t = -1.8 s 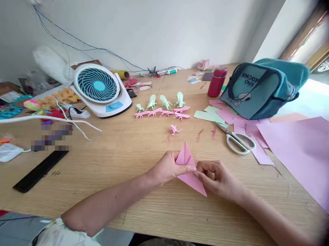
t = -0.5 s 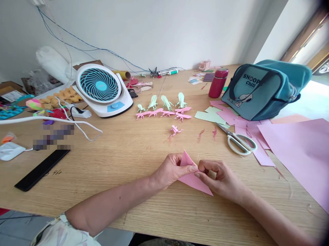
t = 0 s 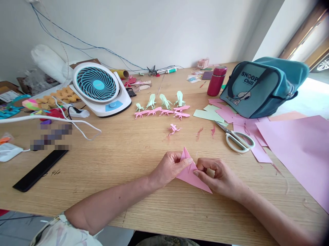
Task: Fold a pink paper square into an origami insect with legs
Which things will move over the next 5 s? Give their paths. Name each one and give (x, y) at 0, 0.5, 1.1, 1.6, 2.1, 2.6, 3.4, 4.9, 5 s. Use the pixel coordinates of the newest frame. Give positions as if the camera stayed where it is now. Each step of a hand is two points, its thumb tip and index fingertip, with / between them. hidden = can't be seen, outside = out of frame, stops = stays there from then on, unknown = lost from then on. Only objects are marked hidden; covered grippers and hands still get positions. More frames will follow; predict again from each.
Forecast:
folded pink paper: (191, 173) (191, 172) (194, 165) (187, 175) (189, 170) (197, 163) (191, 163) (179, 154) (178, 154)
white-handled scissors: (234, 137) (234, 137) (234, 137) (234, 137) (234, 137) (234, 137) (234, 137) (210, 161) (211, 170)
left hand: (194, 159)/(188, 171) (196, 162)/(189, 171) (196, 165)/(196, 166) (192, 172)/(191, 173) (187, 167)/(189, 169) (198, 180)/(199, 158) (192, 161)/(187, 155) (185, 149)/(182, 152) (184, 147)/(181, 151)
right hand: (193, 172)/(205, 179) (192, 171)/(206, 178) (200, 165)/(202, 172) (199, 161)/(195, 158) (203, 152)/(198, 145) (200, 159)/(199, 142) (200, 160)/(199, 144) (207, 169)/(210, 167) (206, 178)/(209, 180)

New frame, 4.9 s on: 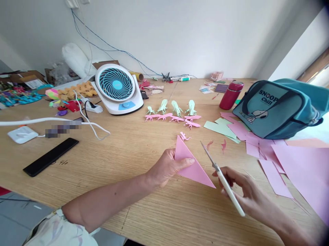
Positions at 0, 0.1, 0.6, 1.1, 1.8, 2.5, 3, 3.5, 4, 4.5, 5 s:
folded pink paper: (190, 166) (190, 166) (186, 164) (186, 164) (186, 164) (187, 161) (187, 155) (181, 145) (188, 175) (194, 188) (195, 184)
white-handled scissors: (223, 179) (223, 189) (222, 195) (222, 195) (222, 194) (234, 165) (242, 161) (249, 166) stops
left hand: (198, 161)/(193, 164) (198, 160)/(193, 163) (196, 158)/(193, 159) (195, 159)/(191, 160) (195, 157)/(190, 160) (194, 154)/(190, 158) (191, 153)/(188, 150) (184, 143)/(181, 139) (192, 175)/(188, 167) (185, 202)/(196, 194) (185, 199)/(196, 189)
right hand: (218, 186)/(220, 185) (216, 197)/(218, 199) (215, 209)/(218, 209) (215, 207)/(220, 210) (213, 202)/(215, 208) (231, 169)/(235, 167) (237, 166)/(232, 159) (216, 173)/(213, 157) (203, 172)/(205, 174) (204, 182)/(204, 178) (206, 178)/(209, 169)

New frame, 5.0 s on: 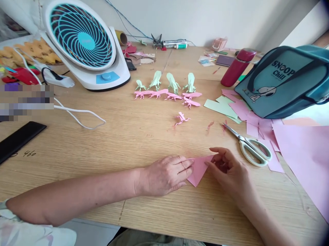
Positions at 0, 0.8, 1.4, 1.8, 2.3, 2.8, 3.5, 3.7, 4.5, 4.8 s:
left hand: (187, 184)/(197, 173) (188, 190)/(197, 173) (186, 197)/(199, 166) (187, 200)/(197, 170) (187, 189)/(194, 167) (181, 166)/(191, 163) (182, 164)/(190, 163) (184, 164)/(190, 164) (189, 175)/(188, 165) (187, 173)/(189, 164)
right hand: (207, 161)/(210, 151) (210, 164)/(212, 170) (207, 167)/(207, 159) (204, 168)/(201, 166) (205, 167)/(205, 170) (205, 166)/(204, 166) (210, 164)/(210, 158) (209, 164)/(210, 155) (207, 174)/(199, 169) (206, 177)/(197, 172)

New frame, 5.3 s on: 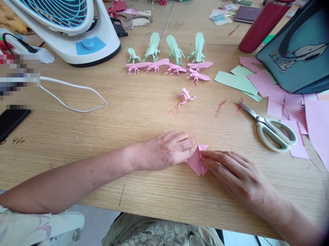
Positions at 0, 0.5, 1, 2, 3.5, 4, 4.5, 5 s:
left hand: (188, 155)/(197, 149) (187, 155)/(192, 151) (188, 157)/(193, 151) (189, 159)/(199, 149) (188, 155)/(205, 151) (187, 154)/(203, 151) (186, 155)/(206, 149) (187, 158)/(201, 155)

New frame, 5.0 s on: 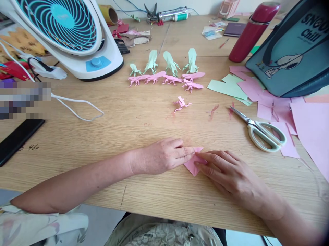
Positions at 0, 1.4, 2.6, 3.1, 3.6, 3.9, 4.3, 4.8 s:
left hand: (183, 159)/(197, 156) (185, 171)/(196, 161) (185, 180)/(192, 169) (184, 179)/(194, 170) (183, 178)/(193, 172) (183, 179)/(192, 174) (186, 188)/(193, 173) (189, 199)/(198, 175)
right hand: (209, 173)/(196, 167) (211, 164)/(198, 159) (221, 169)/(200, 163) (224, 174)/(207, 169) (226, 164)/(219, 173) (215, 165)/(198, 159) (210, 165)/(195, 157) (209, 164)/(194, 156)

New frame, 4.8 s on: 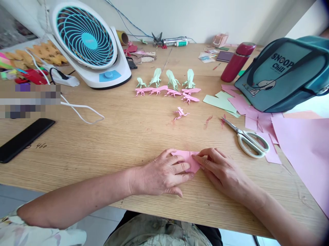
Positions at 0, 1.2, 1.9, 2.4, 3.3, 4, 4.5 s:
folded pink paper: (189, 161) (186, 161) (187, 160) (189, 166) (189, 164) (190, 168) (193, 169)
left hand: (186, 197)/(194, 176) (181, 188)/(184, 180) (188, 161)/(190, 150) (192, 160)/(186, 151) (192, 155)/(187, 154) (188, 166)/(192, 165) (190, 172)/(189, 171)
right hand: (204, 166)/(191, 158) (203, 168)/(192, 163) (203, 173)/(192, 167) (206, 176)/(194, 170) (206, 174)/(194, 165) (204, 176)/(191, 166) (207, 173)/(193, 165)

